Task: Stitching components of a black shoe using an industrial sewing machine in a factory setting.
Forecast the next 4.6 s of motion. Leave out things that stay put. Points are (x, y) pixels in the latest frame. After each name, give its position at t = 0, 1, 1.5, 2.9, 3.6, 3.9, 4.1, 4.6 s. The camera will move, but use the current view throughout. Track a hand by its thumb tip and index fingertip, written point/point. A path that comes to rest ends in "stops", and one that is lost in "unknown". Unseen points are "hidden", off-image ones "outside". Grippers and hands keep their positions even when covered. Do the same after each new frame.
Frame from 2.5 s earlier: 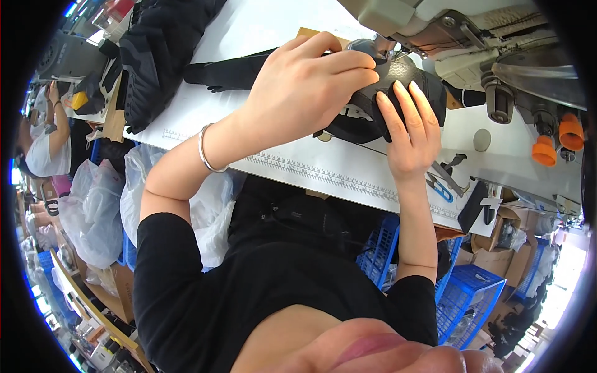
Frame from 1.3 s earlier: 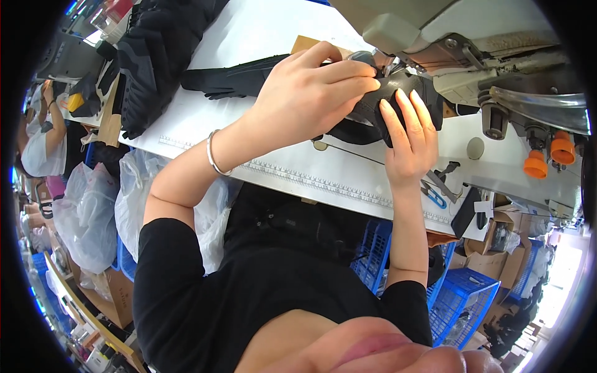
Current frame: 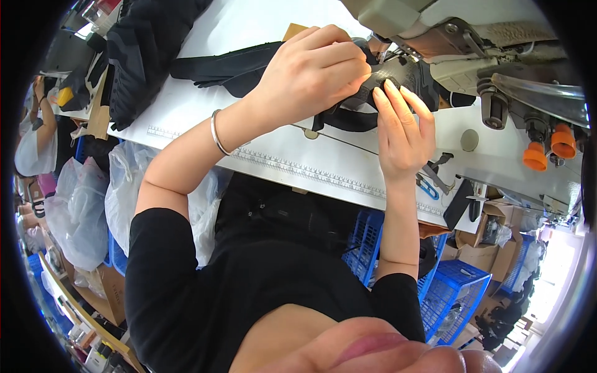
black shoe upper: (378, 82) (390, 95) (367, 105) (378, 99) (380, 97) (382, 90) (383, 89) (391, 75)
left hand: (352, 73)/(360, 67) (364, 82)/(370, 79) (330, 92)/(367, 76) (345, 104)/(358, 100) (350, 90)/(366, 84) (351, 82)/(368, 74) (343, 80)/(370, 69) (353, 108)/(382, 89)
right hand: (377, 105)/(376, 91) (410, 92)/(401, 74) (372, 127)/(396, 95) (379, 125)/(394, 95) (389, 108)/(400, 78) (392, 98)/(403, 68) (395, 96)/(409, 65) (380, 103)/(407, 76)

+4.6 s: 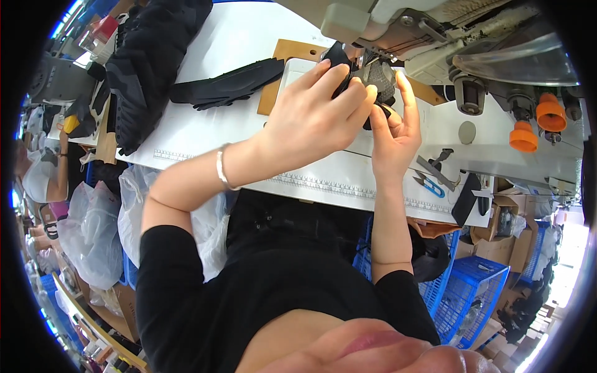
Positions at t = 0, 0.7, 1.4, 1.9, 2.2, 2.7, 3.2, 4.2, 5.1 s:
black shoe upper: (375, 79) (369, 78) (368, 78) (369, 73) (349, 74) (355, 68) (368, 72) (377, 79) (370, 91)
left hand: (341, 117)/(367, 94) (355, 107)/(362, 91) (358, 106)/(360, 91) (359, 107)/(358, 93) (366, 111)/(365, 90) (359, 96)/(357, 85) (350, 96)/(354, 84) (343, 104)/(350, 89) (334, 92)/(347, 76)
right hand: (368, 108)/(393, 78) (366, 112)/(380, 89) (373, 111)/(384, 85) (377, 101)/(388, 78) (403, 92)/(389, 84) (398, 93)/(390, 88) (390, 97)/(379, 81) (406, 101)/(381, 70) (399, 124)/(380, 84)

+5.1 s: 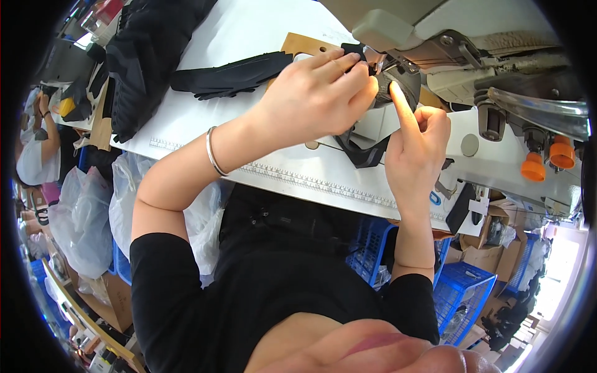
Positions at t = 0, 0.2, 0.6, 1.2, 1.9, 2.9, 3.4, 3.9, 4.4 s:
black shoe upper: (382, 95) (377, 95) (375, 93) (366, 76) (369, 79) (374, 87) (371, 90) (366, 92) (349, 89)
left hand: (345, 93)/(362, 78) (342, 89)/(360, 76) (342, 80)/(356, 70) (339, 70)/(352, 63) (336, 69)/(357, 62) (344, 86)/(359, 76) (347, 89)/(358, 77) (344, 82)/(360, 72) (317, 76)/(352, 62)
right hand: (407, 131)/(392, 89) (397, 136)/(387, 90) (392, 137)/(388, 89) (390, 129)/(387, 85) (404, 121)/(391, 80) (411, 89)/(401, 72) (371, 187)/(362, 177) (364, 188)/(355, 178) (359, 170)/(363, 148)

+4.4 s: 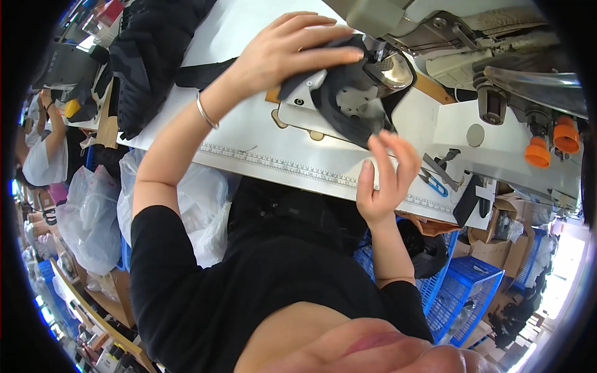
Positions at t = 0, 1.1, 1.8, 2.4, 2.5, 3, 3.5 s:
black shoe upper: (350, 79) (373, 79) stops
left hand: (318, 68)/(352, 52) (350, 100)/(367, 88) (356, 99)/(371, 85) (361, 103)/(375, 91) (361, 103)/(371, 91) (361, 101)/(375, 90) (354, 94)/(372, 83)
right hand: (363, 160)/(366, 138) (387, 102)/(392, 72) (386, 103)/(392, 73) (386, 112)/(394, 76) (385, 114)/(392, 78) (385, 116)/(393, 79) (377, 110)/(394, 76)

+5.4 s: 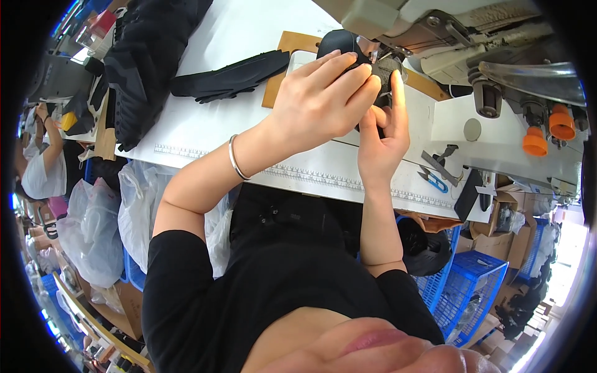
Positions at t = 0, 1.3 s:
black shoe upper: (377, 73) (365, 66)
right hand: (360, 107)/(396, 76) (391, 92)/(387, 71)

